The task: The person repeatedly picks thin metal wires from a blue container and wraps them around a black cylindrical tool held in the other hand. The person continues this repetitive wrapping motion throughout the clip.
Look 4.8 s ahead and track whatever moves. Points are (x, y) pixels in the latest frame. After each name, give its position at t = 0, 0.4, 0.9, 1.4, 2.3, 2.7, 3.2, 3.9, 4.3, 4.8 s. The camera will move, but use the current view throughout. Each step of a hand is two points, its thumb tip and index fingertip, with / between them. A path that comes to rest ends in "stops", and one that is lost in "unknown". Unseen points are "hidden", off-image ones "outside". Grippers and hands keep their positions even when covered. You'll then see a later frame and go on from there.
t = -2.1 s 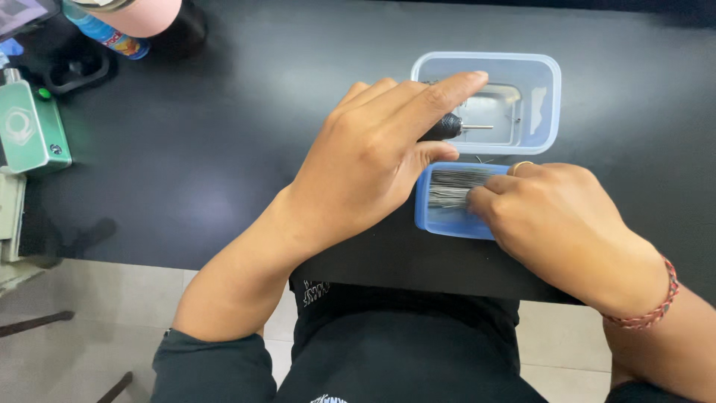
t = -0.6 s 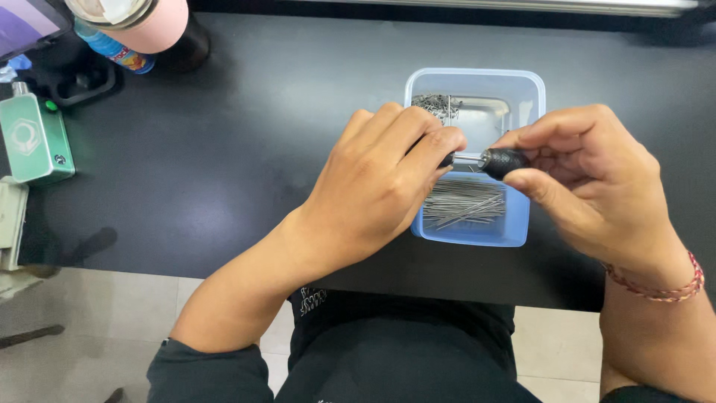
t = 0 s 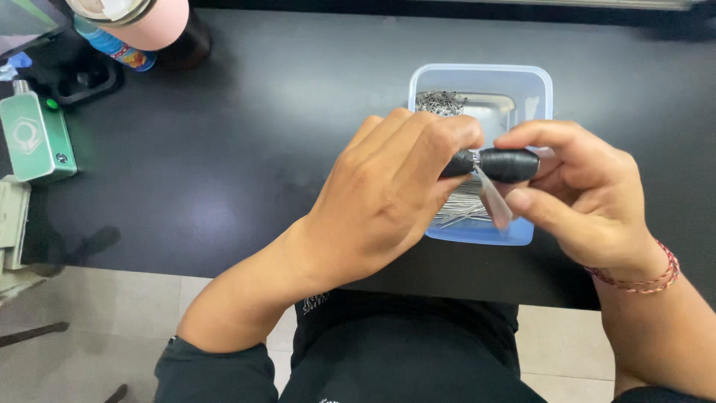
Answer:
black coiling tool with metal rod: (456, 163) (445, 164) (446, 166) (445, 167) (464, 168) (412, 98) (426, 164) (453, 195) (447, 156) (458, 170)
black cylindrical winding cap: (509, 165) (514, 171) (518, 177) (516, 180) (523, 173) (541, 180) (564, 189) (557, 174) (518, 161) (494, 170)
thin metal wire: (489, 190) (496, 198) (493, 195) (490, 193) (489, 170) hidden hidden hidden hidden hidden
thin metal wire: hidden hidden hidden hidden hidden hidden (486, 181) (495, 201) (473, 165) (469, 169)
left hand: (472, 163)/(470, 147) (452, 149)/(495, 143) (454, 152)/(499, 149) (455, 158)/(498, 155) (477, 148)/(498, 91) (382, 91)/(434, 58) (434, 176)/(468, 133) (476, 220)/(495, 197) (434, 145)/(455, 145) (456, 161)/(461, 151)
right hand: (533, 189)/(502, 159) (546, 139)/(514, 230) (545, 139)/(519, 234) (538, 143)/(524, 239) (495, 195)/(524, 155) (462, 200)/(482, 199) (501, 192)/(519, 198) (498, 185)/(498, 196) (514, 189)/(529, 168) (505, 180)/(516, 162)

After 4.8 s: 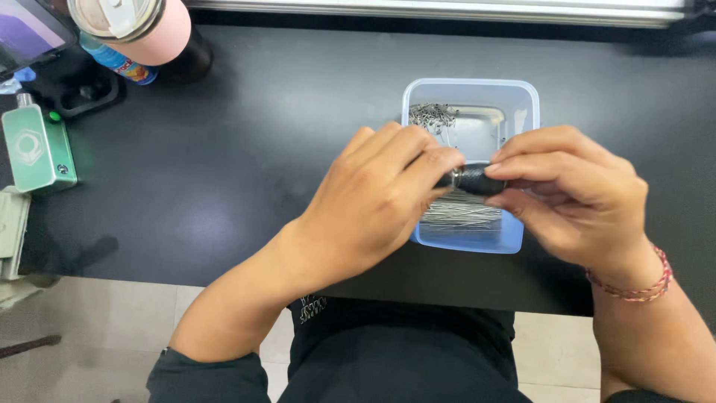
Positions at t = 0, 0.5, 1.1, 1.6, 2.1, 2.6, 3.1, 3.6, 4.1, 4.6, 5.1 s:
black coiling tool with metal rod: (445, 179) (454, 180) (460, 177) (461, 181) (462, 183) (429, 151) (402, 123) (425, 199) (441, 205) (437, 173) (444, 176)
black cylindrical winding cap: (481, 179) (500, 179) (502, 178) (499, 181) (498, 184) (506, 188) (524, 195) (543, 203) (522, 192) (501, 181) (484, 174)
thin metal wire: (456, 178) (469, 179) (475, 177) (473, 180) (473, 181) hidden hidden hidden hidden hidden hidden
thin metal wire: hidden hidden hidden hidden hidden hidden hidden (477, 203) (482, 215) (461, 177) (458, 174)
left hand: (443, 171)/(447, 161) (469, 184)/(471, 154) (481, 168)/(480, 106) (485, 174)/(488, 109) (464, 163)/(490, 113) (464, 154)/(492, 123) (398, 130)/(425, 73) (439, 215)/(461, 189) (462, 230)/(470, 208) (433, 173)/(444, 164) (442, 187)/(459, 159)
right hand: (492, 189)/(501, 171) (501, 210)/(490, 160) (498, 187)/(509, 157) (505, 182)/(499, 168) (506, 178)/(491, 184) (486, 205)/(508, 166) (443, 213)/(481, 219) (496, 182)/(505, 188) (485, 198)/(479, 202) (493, 203)/(505, 168) (513, 187)/(505, 162)

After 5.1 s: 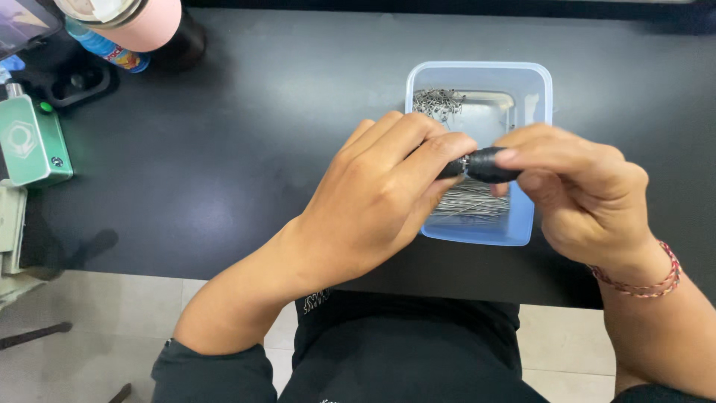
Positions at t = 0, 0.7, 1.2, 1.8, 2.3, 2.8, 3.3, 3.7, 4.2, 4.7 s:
black coiling tool with metal rod: (451, 168) (435, 165) (432, 167) (467, 180) (468, 180) (412, 116) (430, 143) (448, 211) (458, 188) (444, 158)
black cylindrical winding cap: (493, 165) (512, 178) (515, 177) (508, 181) (509, 181) (527, 189) (549, 199) (571, 209) (562, 184) (514, 164)
thin metal wire: (465, 166) (493, 188) (479, 177) (479, 179) (481, 176) hidden hidden hidden hidden hidden
thin metal wire: hidden hidden hidden hidden hidden hidden hidden (494, 211) (491, 187) (472, 165)
left hand: (448, 179)/(466, 149) (432, 164)/(476, 155) (433, 162)/(477, 155) (472, 167)/(499, 106) (423, 144)/(493, 98) (412, 122)/(438, 55) (442, 163)/(469, 98) (473, 237)/(484, 212) (473, 210)/(492, 187) (442, 159)/(450, 148)
right hand: (524, 179)/(516, 152) (500, 217)/(527, 152) (500, 202)/(532, 155) (515, 177)/(501, 182) (490, 197)/(514, 160) (457, 215)/(492, 218) (497, 195)/(523, 219) (515, 198)/(495, 202) (501, 173)/(504, 144) (514, 187)/(530, 156)

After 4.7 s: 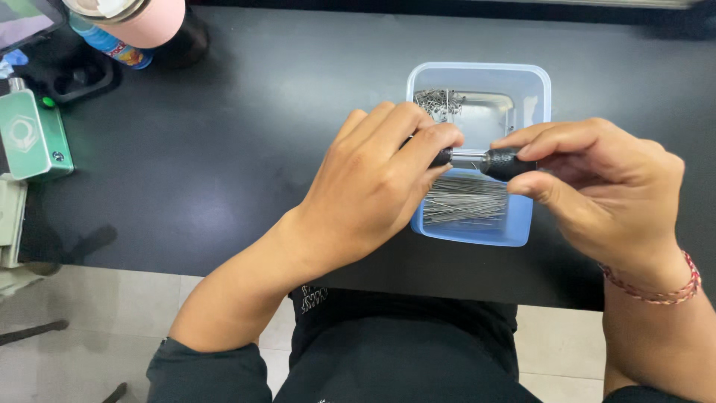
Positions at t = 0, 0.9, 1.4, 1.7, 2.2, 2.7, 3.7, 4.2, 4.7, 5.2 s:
black coiling tool with metal rod: (441, 157) (479, 166) (482, 166) (453, 156) (449, 157) (447, 159) (431, 117) (441, 200) (461, 181) (458, 162)
black cylindrical winding cap: (509, 163) (529, 165) (528, 167) (521, 169) (520, 173) (518, 175) hidden hidden (570, 179) (499, 162)
thin metal wire: (468, 163) (497, 164) (495, 163) (496, 195) (495, 181) (484, 186) hidden hidden hidden hidden
thin metal wire: hidden hidden hidden hidden hidden hidden hidden (487, 207) (496, 182) (471, 161)
left hand: (438, 158)/(447, 147) (487, 172)/(498, 137) (473, 147)/(489, 142) (459, 145)/(511, 140) (448, 150)/(503, 144) (457, 158)/(505, 151) (429, 128)/(459, 72) (468, 224)/(479, 205) (479, 207)/(496, 183) (440, 156)/(461, 149)
right hand: (509, 186)/(525, 156) (523, 193)/(518, 137) (511, 178)/(544, 136) (556, 133)/(526, 227) (551, 141)/(512, 226) (551, 143)/(506, 221) (475, 200)/(507, 222) (523, 191)/(499, 206) (509, 158)/(506, 152) (510, 180)/(528, 149)

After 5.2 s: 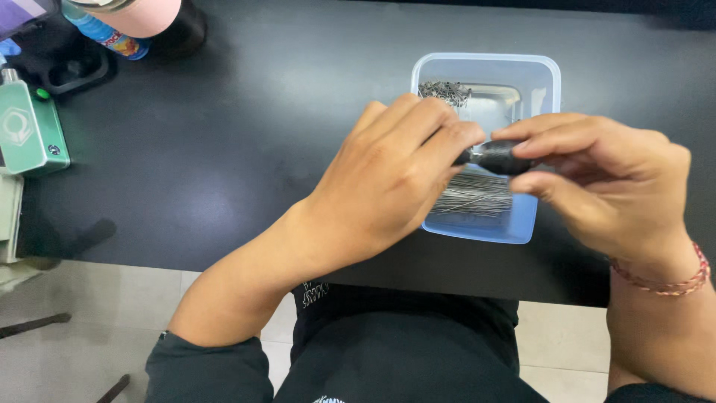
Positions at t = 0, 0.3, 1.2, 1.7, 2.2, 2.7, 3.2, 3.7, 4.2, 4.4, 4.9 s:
black coiling tool with metal rod: (461, 157) (462, 159) (451, 163) (452, 160) (449, 161) (481, 165) (418, 91) (435, 129) (440, 184) (450, 195) (467, 181)
black cylindrical winding cap: (503, 157) (504, 157) (530, 172) (530, 173) (528, 176) (530, 170) (544, 177) (560, 185) (577, 194) (578, 187) (581, 171)
thin metal wire: (474, 156) (478, 155) (495, 202) (496, 197) (495, 193) (497, 164) hidden hidden hidden hidden hidden
left hand: (443, 150)/(465, 143) (452, 167)/(480, 143) (485, 145)/(527, 103) (474, 145)/(526, 98) (484, 149)/(529, 103) (490, 145)/(517, 87) (399, 87)/(440, 41) (443, 145)/(470, 85) (454, 197)/(467, 179) (474, 237)/(485, 196) (482, 203)/(497, 184)
right hand: (514, 175)/(533, 144) (532, 170)/(529, 146) (562, 126)/(533, 211) (562, 125)/(536, 214) (554, 132)/(530, 217) (502, 190)/(533, 142) (471, 214)/(502, 218) (488, 191)/(511, 211) (519, 153)/(531, 157) (517, 167)/(498, 190) (509, 156)/(524, 136)

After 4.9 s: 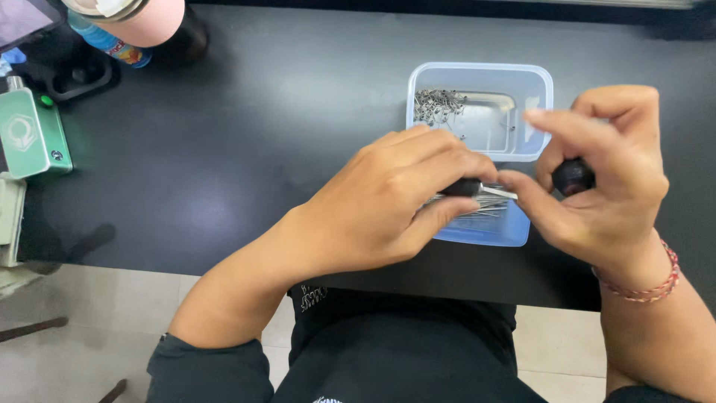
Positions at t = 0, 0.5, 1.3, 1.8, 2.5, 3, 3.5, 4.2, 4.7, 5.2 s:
black coiling tool with metal rod: (461, 187) (450, 158) (452, 170) (454, 169) (447, 164) (447, 167) (440, 143) (439, 146) (457, 202) (459, 198)
black cylindrical winding cap: (573, 177) (514, 157) (528, 174) (528, 179) (512, 176) (515, 182) (537, 166) (556, 189) (573, 209) hidden
thin metal wire: (496, 188) (473, 163) (493, 218) (492, 209) (491, 195) (490, 185) (475, 150) hidden hidden hidden
thin metal wire: hidden hidden hidden hidden hidden hidden hidden (469, 203) (499, 204) (505, 207)
left hand: (476, 209)/(490, 190) (444, 152)/(454, 146) (481, 162)/(519, 140) (486, 162)/(527, 115) (442, 154)/(496, 147) (446, 159)/(499, 152) (446, 174)/(496, 72) (432, 144)/(475, 97) (479, 235)/(494, 202) (480, 221)/(497, 200)
right hand: (503, 162)/(518, 143) (518, 173)/(527, 151) (555, 136)/(533, 228) (562, 132)/(533, 230) (559, 154)/(515, 155) (553, 153)/(511, 208) (499, 183)/(527, 155) (480, 205)/(492, 206) (508, 187)/(497, 195) (500, 190)/(500, 196)

